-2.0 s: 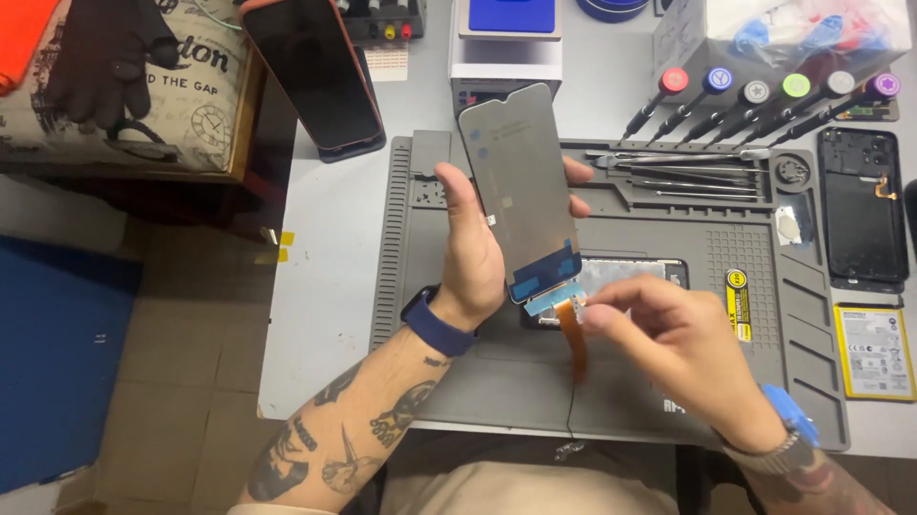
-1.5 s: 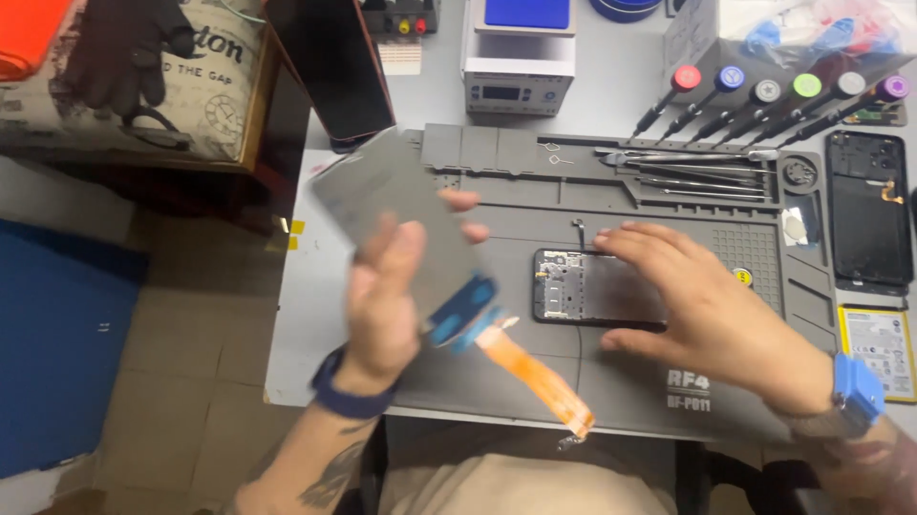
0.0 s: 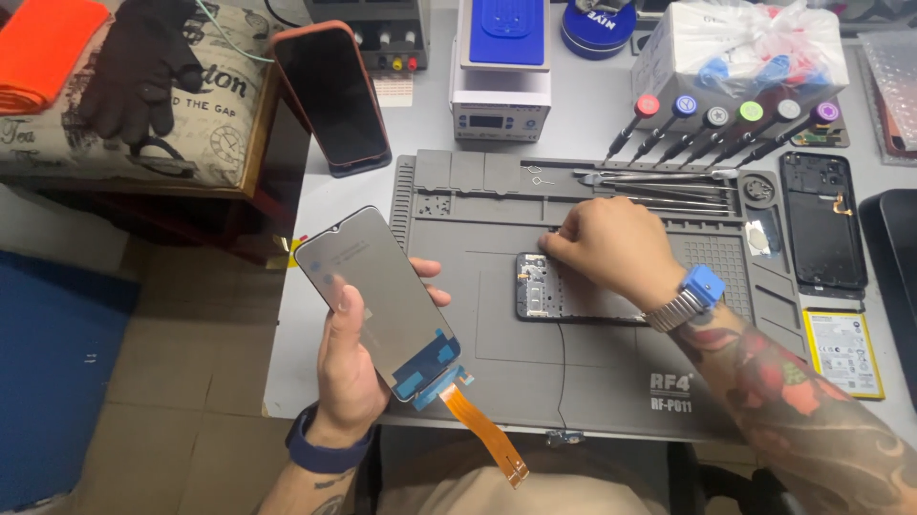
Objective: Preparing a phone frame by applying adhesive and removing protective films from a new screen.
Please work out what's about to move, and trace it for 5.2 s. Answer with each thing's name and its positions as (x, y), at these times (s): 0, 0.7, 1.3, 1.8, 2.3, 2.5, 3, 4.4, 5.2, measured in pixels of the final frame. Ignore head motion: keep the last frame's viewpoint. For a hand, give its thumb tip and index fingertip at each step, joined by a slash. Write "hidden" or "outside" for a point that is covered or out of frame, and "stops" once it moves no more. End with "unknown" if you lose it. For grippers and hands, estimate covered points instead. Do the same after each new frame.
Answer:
replacement phone screen with orange flex cable: (378, 302) (377, 301) (388, 297) (404, 293) (537, 332) (559, 342) (555, 334) stops
phone frame with metal midplate: (595, 292) (592, 291) (577, 259) stops
large blue adhesive liner film: (426, 365) (421, 362) (434, 356) (462, 350) (600, 347) (617, 349) (614, 341) (614, 341) (614, 349)
small blue adhesive liner strip: (440, 386) (435, 387) (453, 381) (479, 373) (553, 359) (579, 354) (637, 344) stops
left hand: (348, 285)/(396, 256) (350, 288)/(395, 253) (326, 283)/(423, 264) (338, 290)/(435, 258) (477, 349)/(440, 263) (506, 384)/(496, 299) (497, 371)/(493, 293) (590, 367)/(537, 301) (553, 375)/(568, 285)
right hand: (544, 239)/(571, 253) (572, 234)/(583, 235) (561, 277)/(568, 216) (587, 307)/(584, 239) (585, 396)/(576, 320) (606, 394)/(596, 316) (661, 356)/(663, 304) (618, 358)/(610, 321) (609, 330)/(611, 328)

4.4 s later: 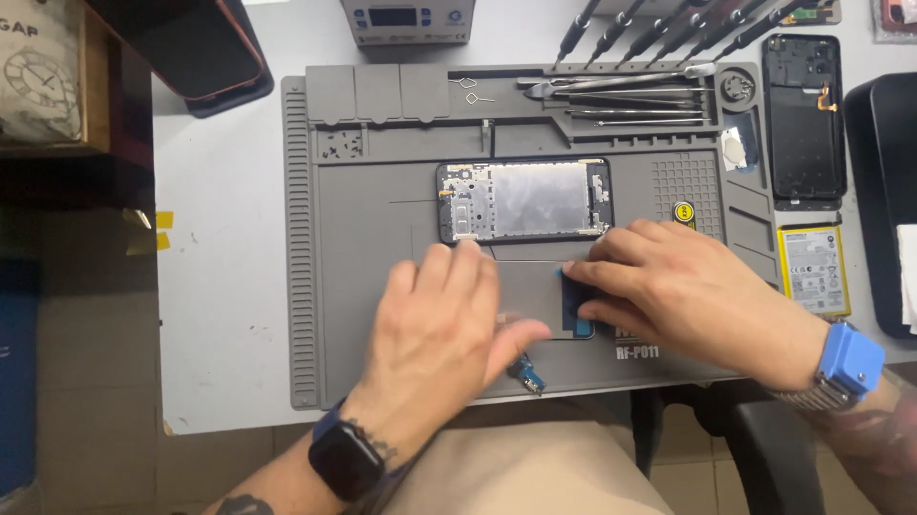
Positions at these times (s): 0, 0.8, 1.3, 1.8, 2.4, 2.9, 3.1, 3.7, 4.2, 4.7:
large blue adhesive liner film: (576, 303) (575, 306) (577, 307) (576, 307) (576, 306) (575, 389) (521, 340) (376, 210) (382, 206) (371, 208)
left hand: (549, 329)/(482, 260) (508, 341)/(519, 239) (508, 340)/(516, 240) (508, 342)/(517, 240) (528, 339)/(545, 255) (525, 339)/(550, 248) (571, 385)/(573, 335) (367, 198)/(364, 199) (357, 212)/(375, 202) (602, 374)/(604, 302)
right hand: (581, 313)/(570, 270) (570, 279)/(572, 277) (569, 274)/(582, 277) (571, 275)/(577, 279) (582, 269)/(589, 274) (610, 429)/(644, 415) (633, 374)/(642, 369) (626, 307)/(630, 265) (662, 307)/(648, 295) (652, 291)/(657, 276)

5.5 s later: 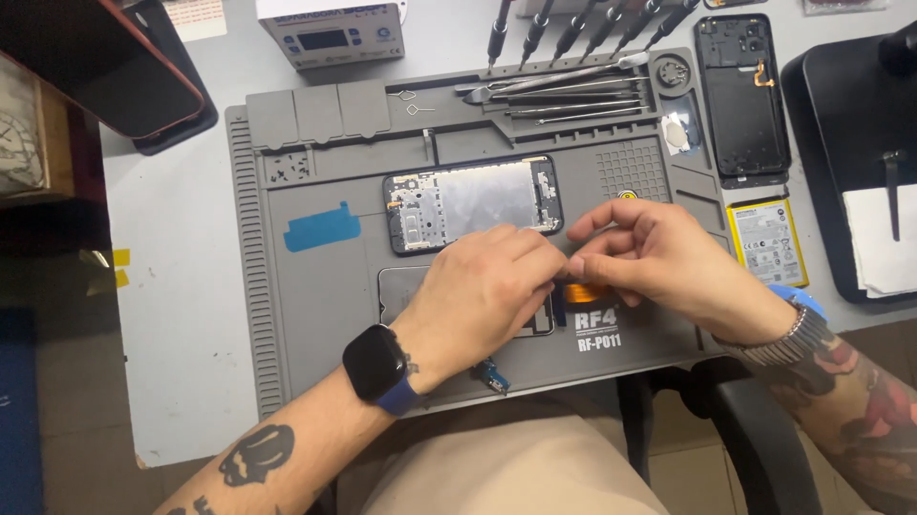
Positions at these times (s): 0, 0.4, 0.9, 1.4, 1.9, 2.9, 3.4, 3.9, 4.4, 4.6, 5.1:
replacement phone screen with orange flex cable: (461, 300) (461, 300) (461, 300) (461, 300) (462, 304) (466, 301) (444, 308) (466, 310) (467, 301) stops
small blue adhesive liner strip: (560, 298) (557, 303) (559, 306) (561, 316) (472, 277) (308, 205) stops
left hand: (548, 275)/(547, 275) (550, 267)/(561, 267) (564, 272)/(560, 268) (542, 309)/(540, 295) (298, 252)/(301, 258) (341, 242)/(320, 260) (614, 336)/(551, 311) (517, 295)/(483, 319) (470, 292)/(435, 323) (469, 291)/(436, 322) (466, 293)/(442, 319)
right hand: (573, 263)/(572, 244) (567, 261)/(566, 244) (576, 275)/(569, 256) (573, 273)/(575, 256) (580, 274)/(584, 262) (640, 302)/(640, 272) (623, 262)/(605, 261) (631, 312)/(628, 279) (567, 341)/(579, 282) (552, 344)/(566, 276) (555, 349)/(567, 296)

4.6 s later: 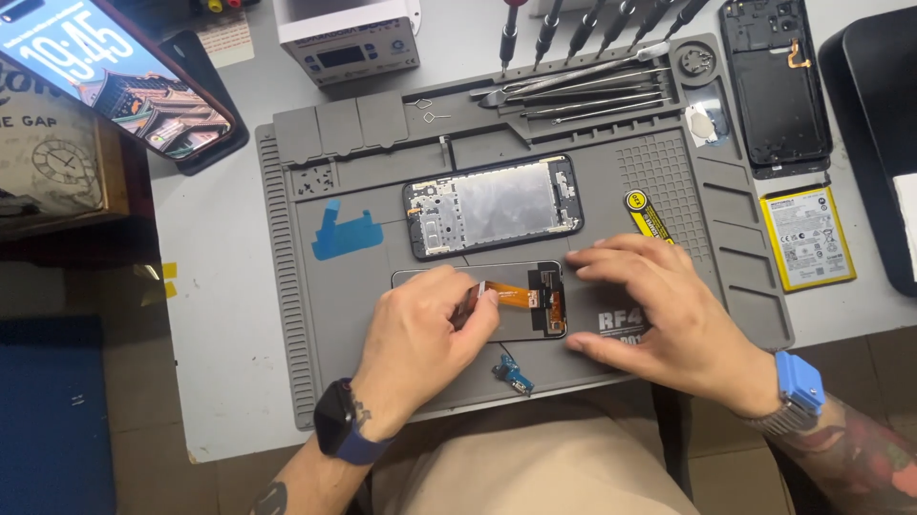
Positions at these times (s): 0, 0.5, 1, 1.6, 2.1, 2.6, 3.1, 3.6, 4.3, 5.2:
right hand: (572, 344)/(583, 275) (574, 349)/(585, 295) (572, 361)/(569, 313) (569, 368)/(558, 319) (567, 372)/(554, 319) (565, 386)/(554, 320) (575, 402)/(554, 325) (575, 400)/(556, 325) (572, 393)/(564, 308) (541, 333)/(513, 262)

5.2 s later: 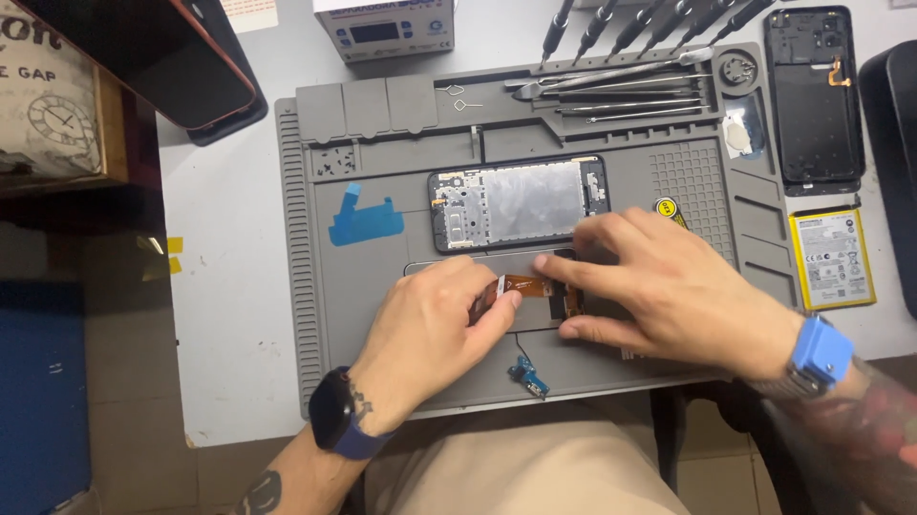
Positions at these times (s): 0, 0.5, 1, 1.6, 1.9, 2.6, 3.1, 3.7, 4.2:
replacement phone screen with orange flex cable: (496, 293) (493, 295) (491, 292) (485, 298) (489, 298) (500, 192) (385, 204) (424, 211) (407, 205)
clear protective film with white label: hidden hidden hidden hidden hidden (484, 148) (378, 172) (424, 186) (395, 175)
left hand: (510, 295)/(479, 312) (519, 298)/(481, 307) (329, 302)/(354, 311) (395, 346)/(379, 321) (379, 331)/(389, 329) (342, 178)/(489, 260) (269, 151)/(448, 129) (349, 156)/(478, 160) (328, 140)/(456, 170)
right hand: (563, 336)/(540, 261) (568, 316)/(563, 254) (548, 335)/(536, 270) (555, 333)/(546, 289) (559, 336)/(542, 278) (586, 212)/(476, 218) (524, 241)/(503, 236) (439, 96)/(452, 93) (455, 166)/(442, 185)

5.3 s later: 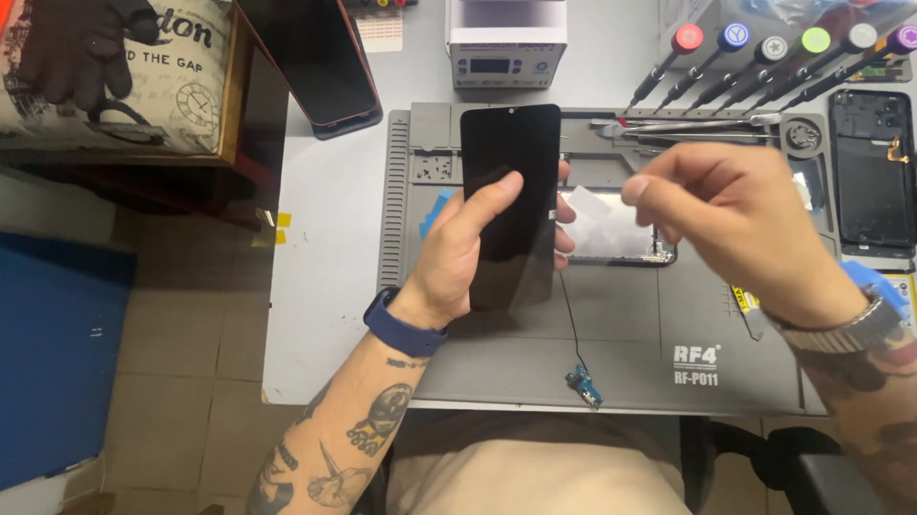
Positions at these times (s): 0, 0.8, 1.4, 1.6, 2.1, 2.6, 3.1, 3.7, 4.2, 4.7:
replacement phone screen with orange flex cable: (512, 207) (504, 202) (512, 201) (512, 206) (535, 197) (536, 209) (524, 212) (315, 271) (196, 346) (193, 353)
large blue adhesive liner film: (430, 225) (430, 225) (430, 225) (430, 225) (430, 225) (430, 225) (430, 225) (430, 225) (426, 225) (414, 167)
clear protective film with white label: (590, 206) (589, 172) (610, 178) (617, 184) (626, 173) (606, 182) (604, 177) (554, 186) (429, 263) (400, 205)
left hand: (518, 177)/(566, 171) (549, 198)/(540, 204) (545, 204)/(543, 199) (545, 208)/(541, 191) (545, 197)/(518, 144) (565, 266)/(528, 126) (560, 275)/(545, 128) (340, 325)/(334, 191) (217, 412)/(209, 258) (213, 422)/(205, 264)
right hand: (630, 184)/(636, 216) (567, 295)/(568, 186) (569, 213)/(581, 198) (569, 217)/(587, 205) (579, 204)/(600, 197) (555, 220)/(575, 202) (552, 223)/(566, 210) (563, 209)/(543, 188) (444, 268)/(436, 232) (443, 219)/(404, 193)

